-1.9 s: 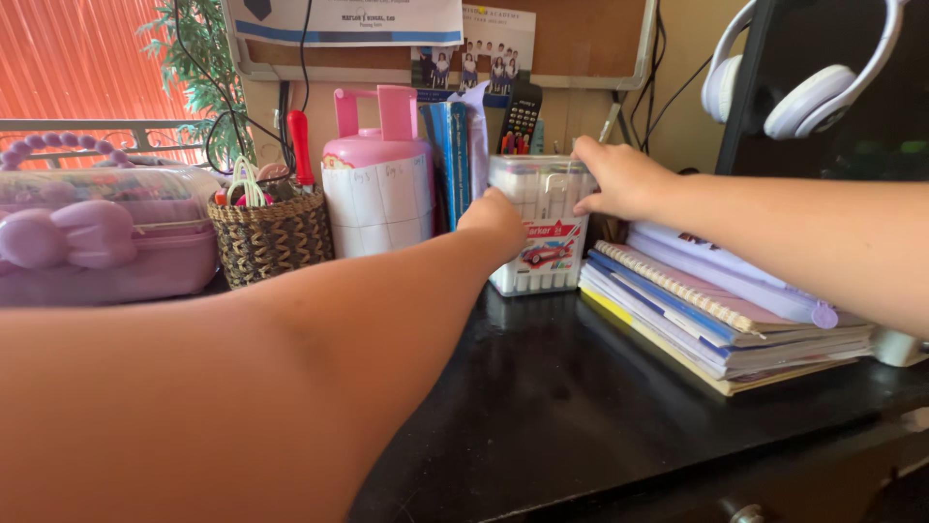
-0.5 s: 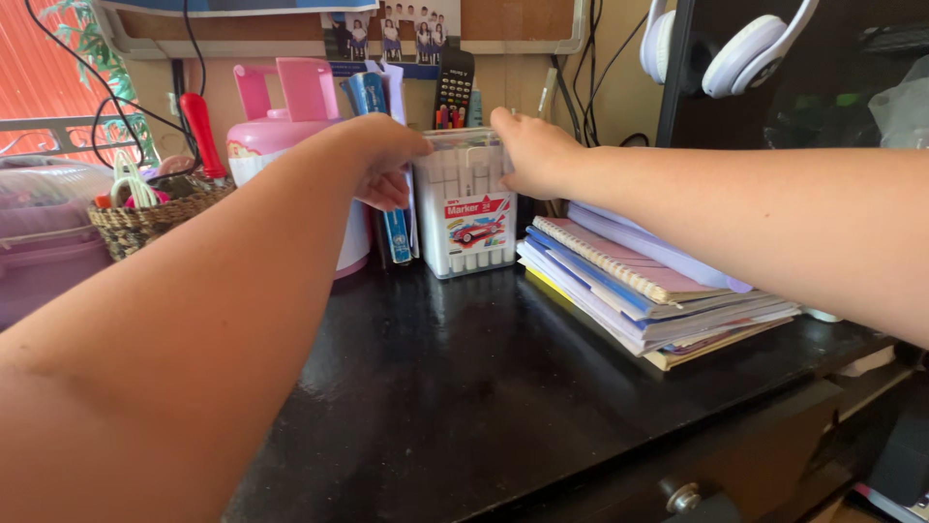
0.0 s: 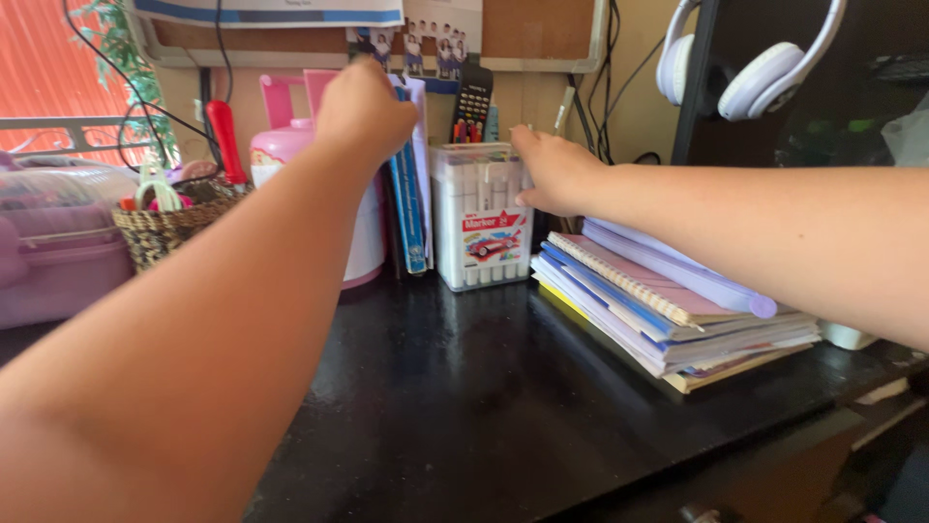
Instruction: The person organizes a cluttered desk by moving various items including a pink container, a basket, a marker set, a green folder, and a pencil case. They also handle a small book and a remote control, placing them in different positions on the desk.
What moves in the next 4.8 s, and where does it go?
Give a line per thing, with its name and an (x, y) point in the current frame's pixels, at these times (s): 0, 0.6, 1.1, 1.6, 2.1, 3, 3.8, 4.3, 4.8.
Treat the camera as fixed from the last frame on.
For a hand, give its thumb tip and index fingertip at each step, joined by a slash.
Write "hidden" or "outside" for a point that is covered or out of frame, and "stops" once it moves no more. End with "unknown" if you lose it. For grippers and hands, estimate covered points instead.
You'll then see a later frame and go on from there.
pink gas-tank-shaped container: (298, 167) (316, 179) (317, 185) (309, 186) (314, 185) (320, 199) (321, 181) (332, 187) (320, 193)
left hand: (409, 106)/(383, 96) (334, 209)/(262, 169) (347, 217)/(269, 186) (322, 237)/(263, 196) (118, 264)/(14, 234) (99, 263)/(33, 248) (121, 270)/(59, 252) (132, 272)/(76, 253) (155, 284)/(88, 258)
right hand: (521, 200)/(523, 150) (519, 202)/(525, 152) (523, 201)/(531, 152) (520, 190)/(527, 143) (260, 73)/(273, 43) (281, 70)/(272, 56) (269, 97)/(281, 90) (297, 164)/(296, 124) (409, 271)/(400, 201)

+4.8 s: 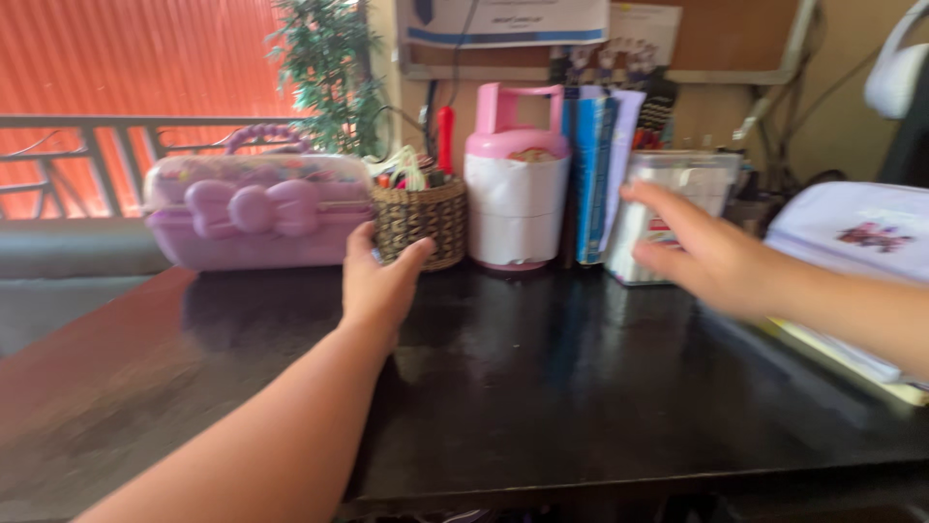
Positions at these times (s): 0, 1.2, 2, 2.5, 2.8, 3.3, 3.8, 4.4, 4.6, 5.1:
purple carry case with bow: (261, 212) (262, 201) (262, 208) (256, 205) (243, 205) (249, 215) (249, 214) (238, 215) stops
left hand: (427, 242)/(376, 219) (287, 252)/(262, 183) (274, 252)/(209, 238) (263, 229)/(253, 136) (237, 245)/(247, 137) (240, 249)/(258, 156) (257, 255)/(257, 158) (275, 220)/(265, 149) (354, 214)/(302, 139) (533, 332)/(472, 229)
right hand: (642, 252)/(632, 192) (825, 326)/(787, 318) (812, 345)/(791, 340) (645, 278)/(623, 256) (487, 204)/(470, 177) (346, 218)/(316, 156) (353, 243)/(318, 180) (637, 270)/(618, 233) (813, 263)/(791, 232) outside

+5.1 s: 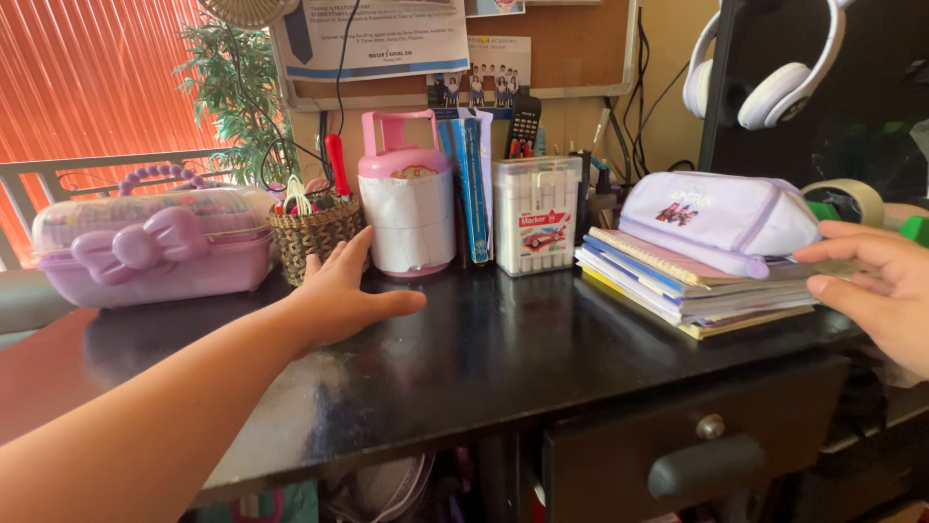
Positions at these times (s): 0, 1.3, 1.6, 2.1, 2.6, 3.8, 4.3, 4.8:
left hand: (417, 305)/(364, 228) (119, 279)/(108, 187) (119, 273)/(129, 205) (124, 276)/(135, 194) (118, 284)/(117, 194) (145, 206)/(134, 200) (148, 148)/(147, 156) (304, 144)/(311, 148)
right hand: (812, 281)/(797, 257) (334, 210)/(314, 181) (236, 208)/(211, 170) (238, 255)/(227, 200) (236, 258)/(218, 196) (214, 216)/(214, 158) (358, 214)/(344, 162) (605, 162)/(604, 123)

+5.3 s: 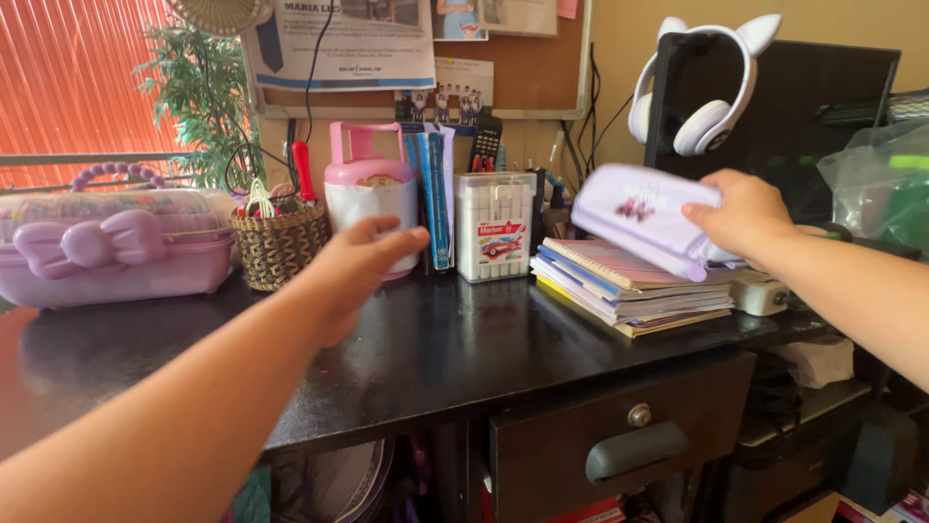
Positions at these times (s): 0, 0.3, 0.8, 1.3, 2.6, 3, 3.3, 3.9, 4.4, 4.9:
lavender pencil case: (656, 218) (659, 240) (665, 237) (665, 237) (676, 230) stops
green tape dispenser: hidden (806, 234) (806, 234) (806, 234) (775, 243) (824, 222) (905, 133) (508, 255) (459, 287) (469, 286)
left hand: (418, 232)/(398, 222) (562, 255)/(536, 280) (640, 340)/(577, 250) (636, 336)/(585, 273) (402, 231)/(376, 231) (420, 246)/(411, 250) (467, 227)/(461, 231) (424, 195)/(419, 211) (395, 232)/(397, 250) (555, 187)/(533, 156)
right hand: (685, 211)/(702, 186) (680, 236)/(696, 210) (693, 244)/(710, 204) (699, 250)/(709, 208) (775, 243)/(787, 234) (848, 195)/(878, 190) outside (575, 225)/(584, 204) (529, 274)/(530, 252) (686, 188)/(682, 151)

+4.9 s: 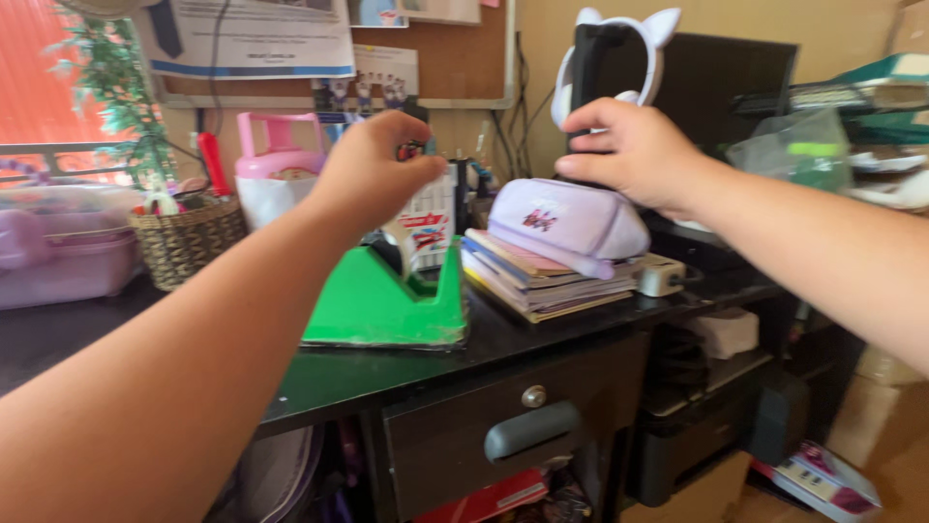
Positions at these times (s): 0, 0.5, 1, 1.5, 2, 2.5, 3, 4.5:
green tape dispenser: (385, 298) (385, 298) (385, 298) (385, 298) (385, 298) (385, 298) (372, 281) (679, 192)
left hand: (438, 167)/(421, 136) (583, 170)/(539, 138) (576, 170)/(544, 161) (571, 177)/(557, 176) (569, 182)/(562, 179) (500, 126)/(496, 110) (164, 179)/(174, 169) (336, 228)/(336, 225)
right hand: (566, 168)/(566, 132) (731, 178)/(731, 167) (665, 239)/(658, 228) (608, 248)/(603, 245) (698, 226)/(690, 225) (647, 154)/(638, 147) (438, 266)/(439, 251) (717, 198)/(708, 208)

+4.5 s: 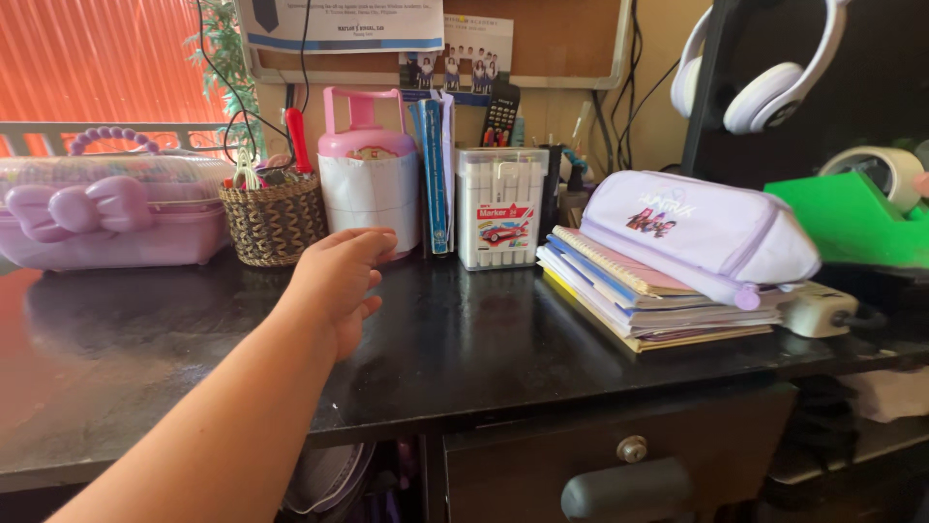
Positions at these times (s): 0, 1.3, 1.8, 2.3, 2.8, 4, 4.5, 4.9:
green tape dispenser: (856, 218) (828, 276) stops
stack of notebooks: (653, 302) (653, 302) (684, 311) (681, 310) (678, 303) stops
left hand: (390, 239)/(393, 233) (591, 244)/(568, 250) (688, 258)/(609, 250) (630, 212)/(566, 246) (619, 232)/(575, 251) (600, 219)/(544, 200) (620, 213)/(570, 201) (616, 226)/(588, 231)
right hand: (893, 222)/(876, 234) (901, 200)/(909, 202) (746, 212)/(742, 234) (747, 216)/(752, 234) (826, 246)/(854, 265) (712, 222)/(699, 227) (696, 233)/(692, 235) (768, 277)/(805, 292)

